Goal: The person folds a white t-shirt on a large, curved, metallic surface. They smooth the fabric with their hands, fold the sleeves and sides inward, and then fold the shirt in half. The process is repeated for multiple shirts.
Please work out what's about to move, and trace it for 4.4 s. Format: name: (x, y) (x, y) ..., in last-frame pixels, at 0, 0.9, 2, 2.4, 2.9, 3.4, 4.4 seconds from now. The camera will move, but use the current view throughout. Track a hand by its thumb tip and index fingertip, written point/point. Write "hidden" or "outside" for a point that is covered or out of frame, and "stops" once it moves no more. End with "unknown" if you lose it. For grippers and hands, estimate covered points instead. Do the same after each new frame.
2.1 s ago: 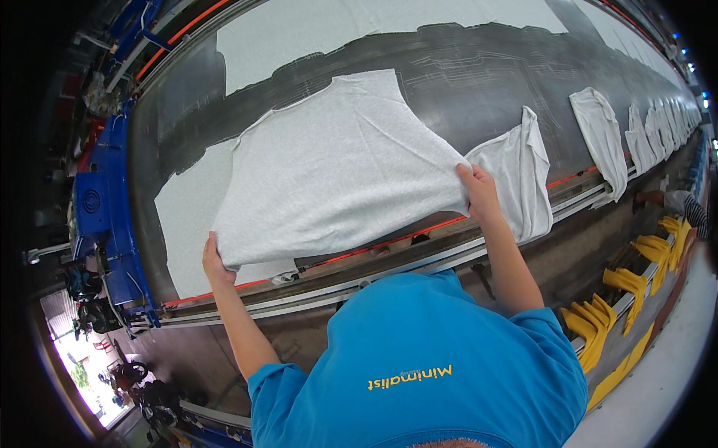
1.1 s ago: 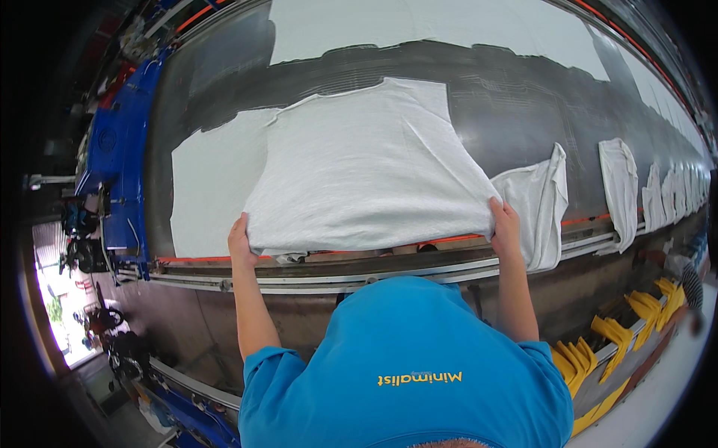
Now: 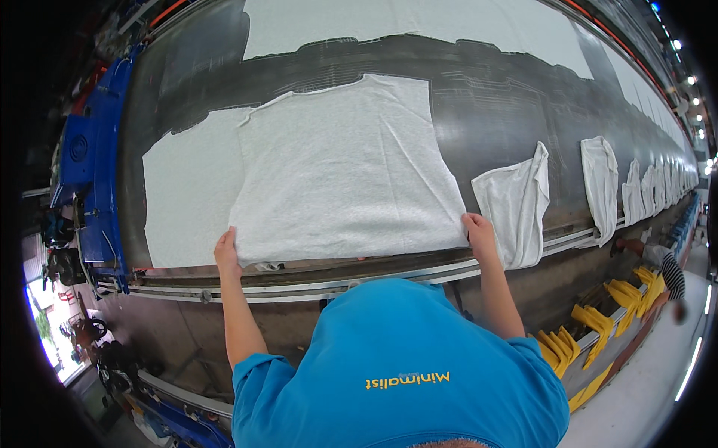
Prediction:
white t-shirt panel: (346, 175) (321, 175) (315, 165) (334, 169) stops
left hand: (230, 227)/(237, 229) (248, 136)/(242, 140) (290, 128)/(270, 116) (315, 106)/(293, 91) (320, 114)/(299, 96) (371, 200)/(364, 165) (382, 113)/(350, 89)
right hand: (464, 215)/(460, 218) (317, 108)/(313, 102) (353, 93)/(354, 90) (452, 143)/(454, 141) (444, 141)/(448, 141) (444, 141)/(447, 140) (434, 123)/(440, 120)

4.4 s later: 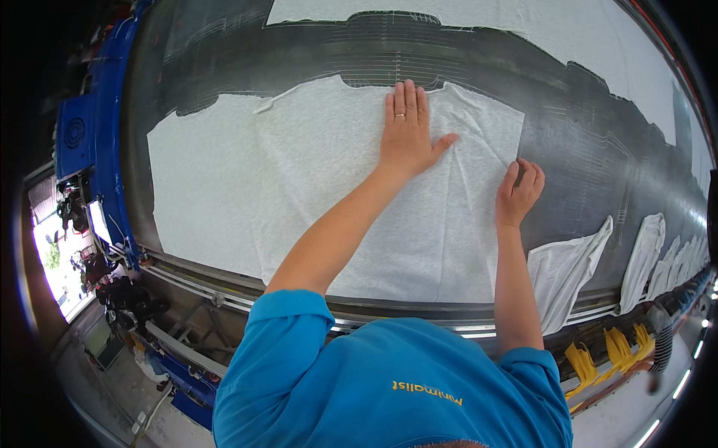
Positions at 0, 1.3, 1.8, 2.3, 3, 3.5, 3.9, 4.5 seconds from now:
white t-shirt panel: (385, 193) (360, 198) (361, 195) (371, 198) (378, 192) (377, 192) (379, 196) (384, 192)
left hand: (455, 137)/(418, 89) (389, 280)/(391, 275) (387, 287)/(390, 283) (387, 288)/(389, 283) (388, 284)/(390, 278) (390, 284)/(392, 275) (397, 214)/(399, 176) (413, 138)/(415, 95)
right hand: (514, 164)/(521, 161) (399, 84)/(397, 73) (398, 76)/(391, 71) (395, 229)/(408, 207) (378, 237)/(386, 237) (377, 243)/(384, 243) (428, 197)/(433, 196) (549, 197)/(549, 197)

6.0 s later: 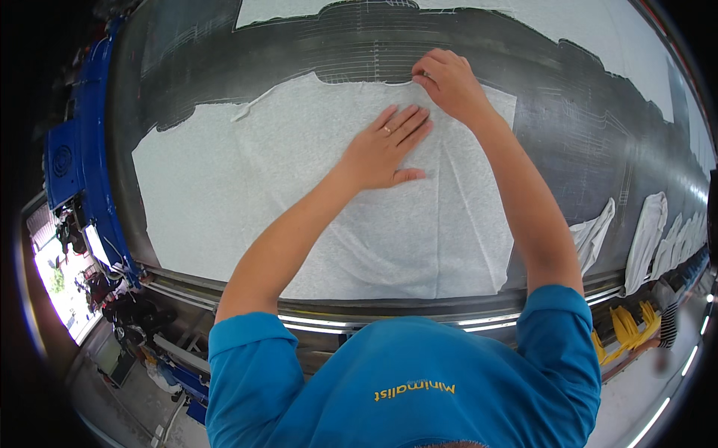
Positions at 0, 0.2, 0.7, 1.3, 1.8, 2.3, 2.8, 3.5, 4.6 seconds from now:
white t-shirt panel: (370, 193) (373, 184) (390, 185) (391, 183) (400, 181) (374, 184) (369, 190) (368, 186) (361, 191)
left hand: (424, 173)/(427, 122) (424, 132)/(420, 83) (455, 195)/(475, 148) (459, 121)/(459, 73) (457, 111)/(454, 70) (446, 145)/(444, 105) (353, 113)/(355, 83) (343, 83)/(337, 81) (364, 132)/(371, 83)
right hand: (422, 76)/(421, 68) (496, 99)/(497, 91) (491, 106)/(492, 92) (506, 102)/(509, 87) (469, 105)/(495, 79) (460, 107)/(484, 82) unknown

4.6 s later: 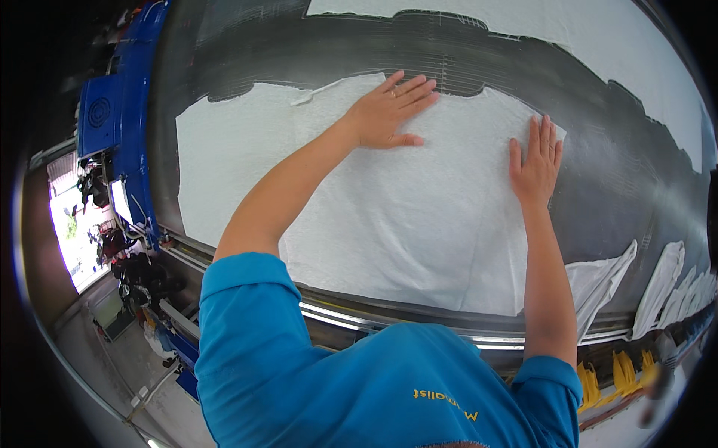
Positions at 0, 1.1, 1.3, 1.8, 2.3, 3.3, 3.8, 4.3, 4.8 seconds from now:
white t-shirt panel: (409, 199) (425, 196) (422, 196) (419, 199) (404, 250) (418, 229) (424, 233) (432, 221) (452, 230)
left hand: (422, 143)/(435, 97) (496, 134)/(501, 93) (475, 206)/(488, 170) (305, 256)/(297, 253) (239, 234)/(244, 224) (292, 259)/(291, 252) (366, 218)/(352, 185) (433, 257)/(452, 225) (496, 250)/(512, 211)
right hand: (516, 141)/(536, 118) (508, 137)/(531, 116) (517, 149)/(537, 129) (517, 290)/(526, 285) (583, 291)/(576, 286) (523, 301)/(522, 304) (532, 278)/(539, 276) (526, 279)/(526, 280) (532, 274)/(532, 271)

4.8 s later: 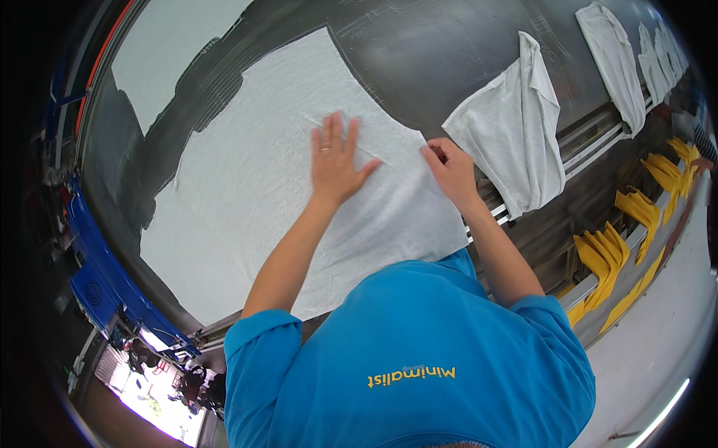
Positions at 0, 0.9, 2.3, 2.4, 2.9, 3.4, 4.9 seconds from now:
white t-shirt panel: (314, 179) (302, 212) (278, 224) (278, 225) (278, 213) (292, 185) (291, 161)
left hand: (375, 161)/(353, 121) (456, 224)/(451, 192) (262, 280)/(264, 285) (263, 280)/(264, 285) (290, 228)/(260, 219) (212, 154)/(188, 151) (298, 260)/(291, 262)
right hand: (426, 151)/(428, 148) (450, 179)/(452, 162) (244, 175)/(221, 156) (243, 195)/(220, 174) (331, 217)/(310, 194) (315, 83)/(310, 51) (420, 276)/(412, 242)

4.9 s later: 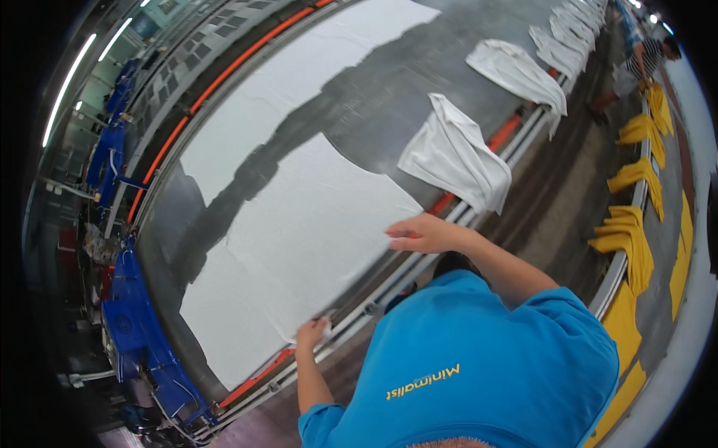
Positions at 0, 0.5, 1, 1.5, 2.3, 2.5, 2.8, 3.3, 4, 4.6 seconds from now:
white t-shirt panel: (314, 230) (320, 236) (316, 238) (316, 233) (336, 208) stops
white t-shirt panel: (458, 157) (458, 157) (458, 157) (458, 157) (465, 161) (473, 164) (502, 168) (549, 159) (566, 186) (531, 160)
left hand: (324, 319)/(319, 327) (314, 312)/(310, 319) (311, 333)/(309, 335) (309, 330)/(308, 337) (427, 206)/(430, 203) (430, 199)/(438, 194) (447, 209)/(447, 205) (522, 119)/(525, 122) (546, 175)/(539, 180) (455, 187)/(454, 192)
right hand: (396, 247)/(391, 235) (676, 227)/(646, 270) (557, 179)/(506, 200) (503, 212)/(501, 212) (516, 143)/(506, 147) (511, 140)/(498, 150) (538, 127)/(526, 135) (586, 187)/(578, 194) (595, 224)/(590, 227) (583, 132)/(565, 133)

